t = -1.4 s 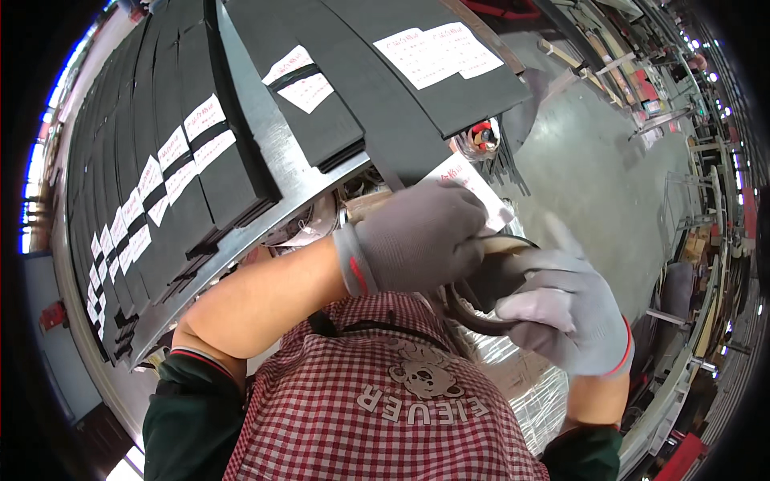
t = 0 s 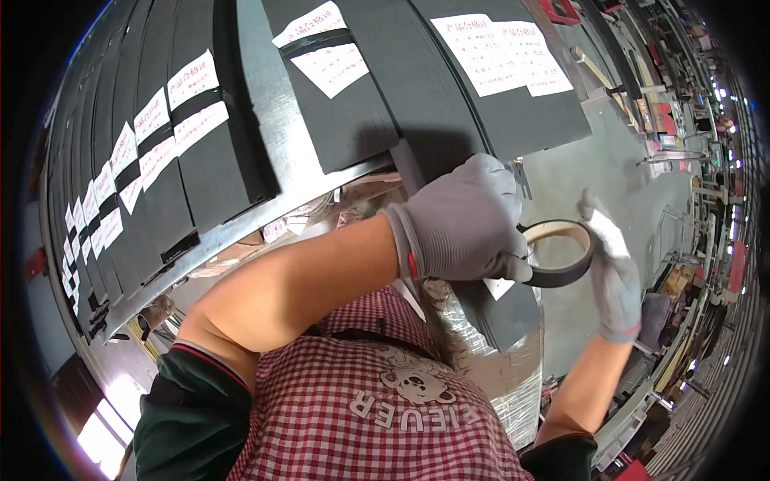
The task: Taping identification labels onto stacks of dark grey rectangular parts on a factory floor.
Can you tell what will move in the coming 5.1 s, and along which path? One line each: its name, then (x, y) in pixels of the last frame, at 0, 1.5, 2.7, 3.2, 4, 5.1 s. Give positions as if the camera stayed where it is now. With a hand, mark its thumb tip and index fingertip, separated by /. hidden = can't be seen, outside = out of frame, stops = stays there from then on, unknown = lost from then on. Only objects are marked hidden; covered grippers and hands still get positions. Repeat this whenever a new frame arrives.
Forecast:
roll of black tape: (555, 253) (476, 294) (531, 206) (401, 244) (541, 206) (530, 257)
stack of dark grey strips: (439, 138) (427, 140) (463, 205) (447, 190) (444, 151) (491, 300)
left hand: (511, 270)/(497, 244) (507, 261)/(497, 247) (415, 256)/(411, 249) (388, 269)/(377, 259) (499, 250)/(528, 185) (481, 298)/(443, 300)
right hand: (581, 247)/(577, 223) (527, 240)/(519, 224) (530, 205)/(523, 204) (463, 262)/(469, 189) (521, 217)/(537, 217) (541, 285)/(529, 277)

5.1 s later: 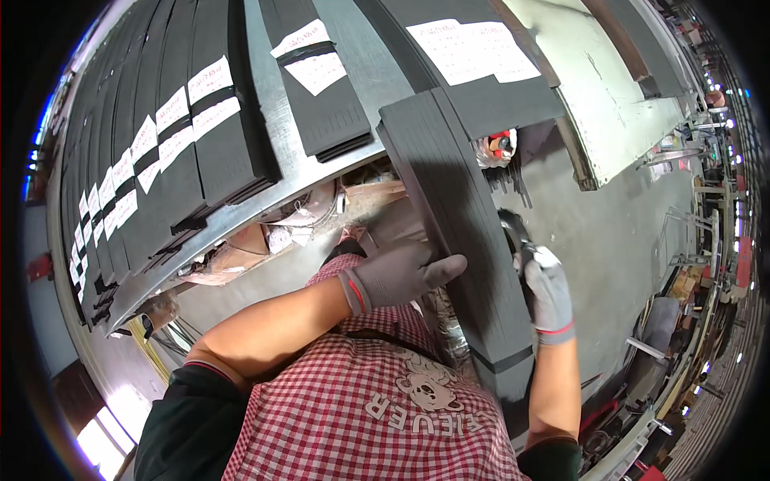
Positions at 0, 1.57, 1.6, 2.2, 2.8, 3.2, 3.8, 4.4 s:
roll of black tape: (517, 238) hidden hidden hidden hidden hidden (375, 267) (443, 261)
stack of dark grey strips: (481, 283) (456, 230) (456, 230) (456, 230) (445, 239) (457, 230) (456, 239) (452, 266)
left hand: (469, 274)/(434, 285) (402, 205)/(402, 203) (408, 204)/(410, 202) (429, 234)/(430, 240) (431, 246)/(427, 247) (438, 263)/(433, 256) (339, 290)/(347, 279) (427, 285)/(414, 282)
right hand: (530, 264)/(518, 259) (498, 192)/(486, 190) (495, 197)/(483, 195) (477, 211)/(464, 202) (440, 237)/(464, 153) (446, 272)/(481, 185) (454, 257)/(491, 181) (434, 251)/(489, 179)

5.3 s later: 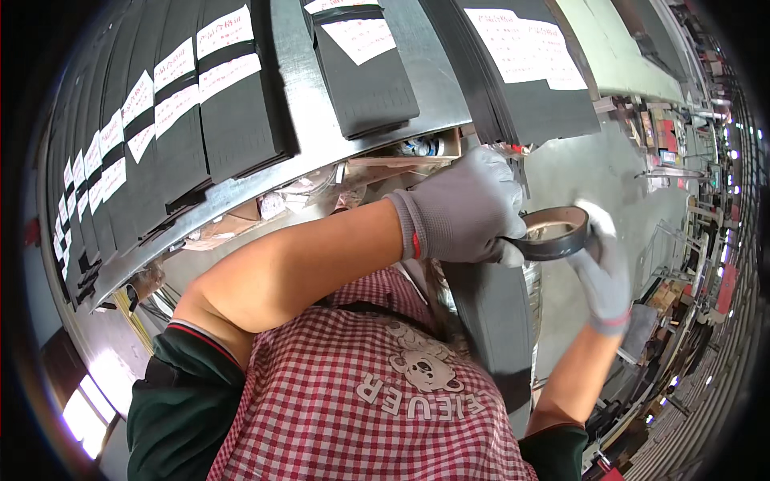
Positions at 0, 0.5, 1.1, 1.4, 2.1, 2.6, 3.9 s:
roll of black tape: (550, 233) (542, 222) (509, 219) (605, 103) (529, 57) stops
stack of dark grey strips: (491, 313) (491, 313) (466, 244) (475, 241) (482, 268) (474, 248) (451, 135)
left hand: (511, 268)/(503, 228) (501, 258)/(544, 194) (519, 287)/(528, 270) (430, 275)/(435, 248) (441, 299)/(505, 241) (436, 212)/(507, 247) outside
right hand: (575, 225)/(569, 219) (523, 228)/(536, 227) (500, 221)/(503, 224) (621, 170)/(624, 138) (443, 311)/(514, 247) (439, 306)/(507, 243) (480, 412)/(530, 397)

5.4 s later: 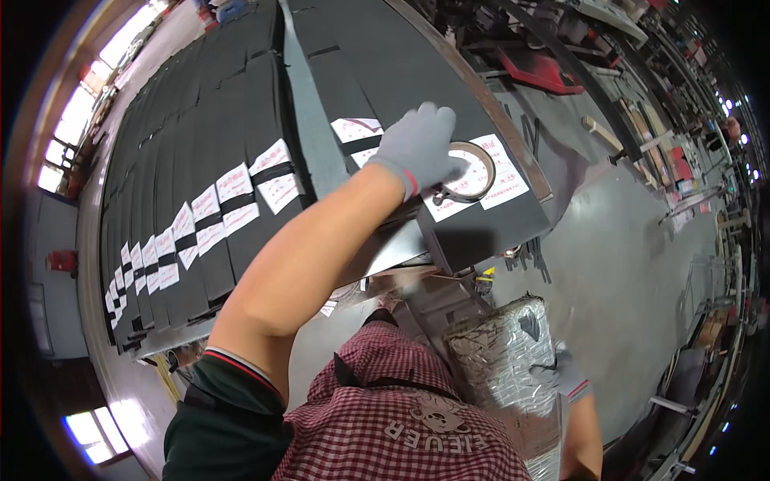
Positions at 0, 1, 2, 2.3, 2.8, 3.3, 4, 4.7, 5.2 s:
roll of black tape: (464, 172) (461, 316) (592, 291) (543, 307) (416, 335) (501, 332) (553, 303) (567, 304) (548, 275)
stack of dark grey strips: (403, 96) (419, 140) (458, 241) (458, 241) (458, 238) (452, 228) (456, 238) (481, 286) (490, 295)
white label with red print: (448, 190) (462, 214) (496, 314) (496, 314) (487, 308) (494, 321) (504, 339) hidden hidden
left hand: (452, 154)/(441, 137) (465, 288)/(472, 268) (427, 358)/(421, 359) (461, 327)/(468, 320) (398, 353)/(396, 348) (499, 327)/(496, 308) (510, 328)/(518, 308) (549, 440)/(549, 430) (431, 324)/(423, 323)
right hand: (539, 365)/(545, 346) (501, 299)/(477, 284) (573, 319)/(567, 309) (502, 301)/(490, 295) (483, 328)/(494, 274) (493, 325)/(504, 295) (537, 325)/(550, 320) (572, 321)/(574, 325) (542, 281)/(537, 278)

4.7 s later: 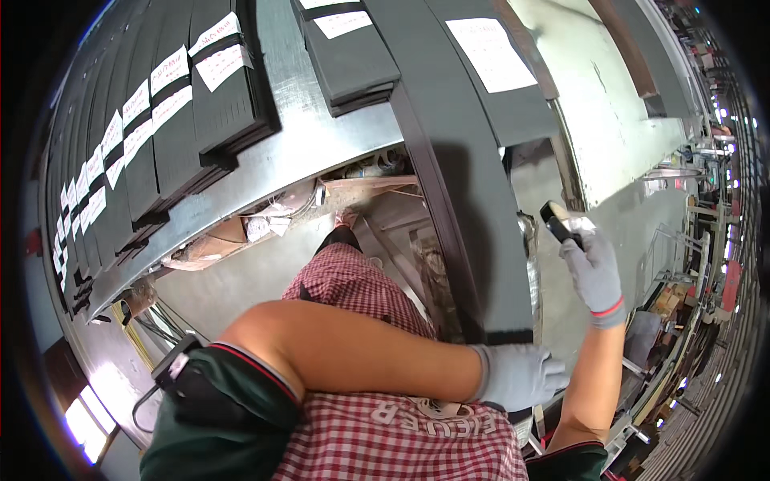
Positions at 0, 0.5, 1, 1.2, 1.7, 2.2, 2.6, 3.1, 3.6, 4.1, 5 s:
roll of black tape: (561, 227) (542, 190) (378, 225) (439, 246) (545, 182) (538, 242) (530, 220) (574, 196) (477, 214) (424, 224) (538, 188)
stack of dark grey strips: (463, 192) (471, 205) (450, 171) (437, 113) (459, 144) (480, 231) (486, 259) (478, 232) (478, 232) (465, 221) outside
left hand: (541, 387)/(540, 374) (400, 236)/(389, 234) (348, 258)/(333, 237) (516, 217)/(503, 205) (505, 221)/(532, 181) (478, 264)/(436, 269) (471, 213)/(426, 238) (397, 298)/(371, 291) (436, 231)/(439, 237) (431, 240)/(432, 226) (489, 228)/(529, 170)
right hand: (566, 248)/(567, 253) (535, 195)/(529, 192) (442, 237)/(475, 176) (468, 223)/(491, 185) (502, 207)/(515, 209) (556, 257)/(537, 257) (543, 237)/(532, 235) (573, 226)/(568, 201) (471, 236)/(500, 172) (469, 242)/(491, 175) (512, 217)/(521, 214)

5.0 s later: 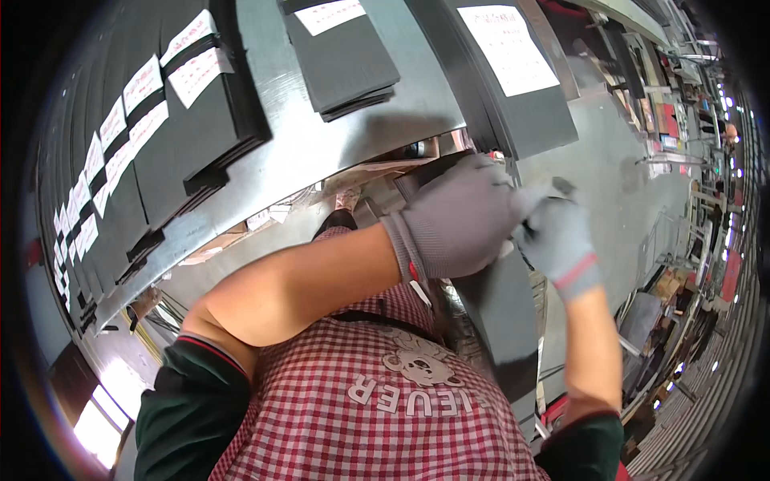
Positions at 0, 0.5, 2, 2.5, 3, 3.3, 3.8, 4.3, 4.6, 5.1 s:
roll of black tape: (547, 198) (545, 102) (500, 103) (382, 119) (382, 121) (401, 134) (451, 327) (450, 343) (476, 322) (532, 323)
stack of dark grey strips: (501, 61) (501, 61) (501, 61) (501, 61) (501, 61) outside (467, 53) (488, 103) stops
white label with red print: (507, 57) (507, 57) hidden (420, 49) (424, 56) (447, 59) (496, 237) (501, 239) (493, 247) (488, 252)
left hand: (495, 243)/(541, 185) (446, 138)/(428, 146) (512, 62)/(494, 43) (381, 80)/(403, 69) (381, 78)/(415, 70) (413, 96)/(445, 82) (468, 291)/(473, 279) (469, 305)/(477, 293) (473, 286)/(476, 270) (423, 371)/(409, 354)
right hand: (518, 227)/(528, 223) (545, 180)/(571, 152) (567, 103)/(537, 100) (468, 132)/(454, 129) (444, 102)/(439, 121) (428, 164)/(453, 144) (488, 322)/(496, 273) (527, 257)/(526, 256) (556, 307)/(576, 282) (539, 387)/(538, 383)

